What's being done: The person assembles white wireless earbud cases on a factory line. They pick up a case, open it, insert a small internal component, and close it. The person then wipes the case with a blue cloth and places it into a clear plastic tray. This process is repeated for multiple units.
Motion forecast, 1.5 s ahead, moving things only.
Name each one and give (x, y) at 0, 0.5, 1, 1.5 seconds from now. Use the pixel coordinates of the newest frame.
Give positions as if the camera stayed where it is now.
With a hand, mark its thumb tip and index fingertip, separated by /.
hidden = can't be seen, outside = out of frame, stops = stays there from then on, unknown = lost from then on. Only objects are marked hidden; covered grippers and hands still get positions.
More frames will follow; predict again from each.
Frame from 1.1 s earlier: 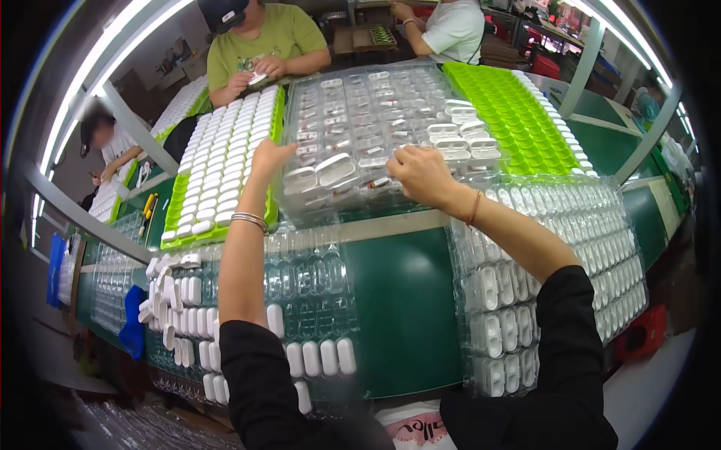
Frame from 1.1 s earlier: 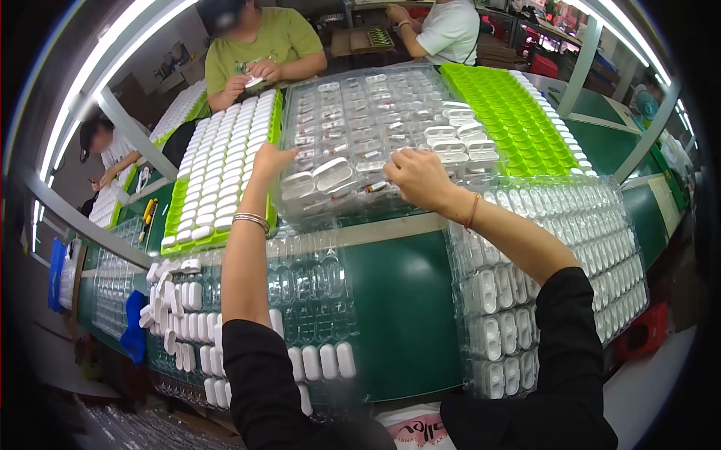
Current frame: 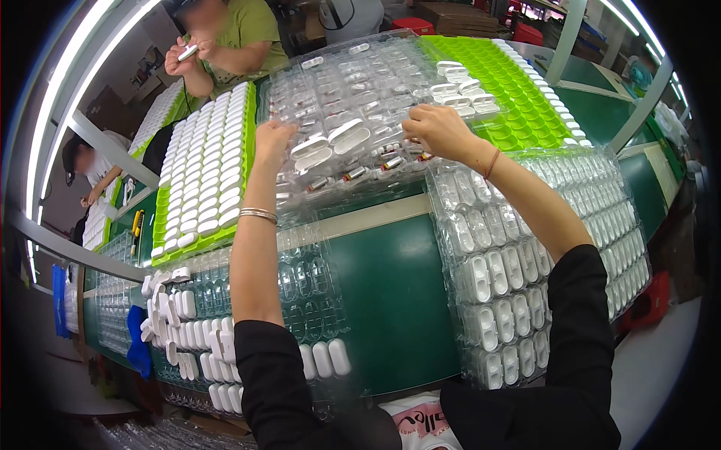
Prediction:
clear plastic tray holding a few open white earbud cases: (372, 100) (380, 96) (353, 128) (353, 128)
left hand: (295, 126)/(292, 123) (270, 157)/(269, 152) outside (297, 442)/(296, 436)
right hand: (414, 137)/(413, 131) (422, 132)/(419, 123) (306, 180)/(307, 174) (295, 184)/(297, 171)

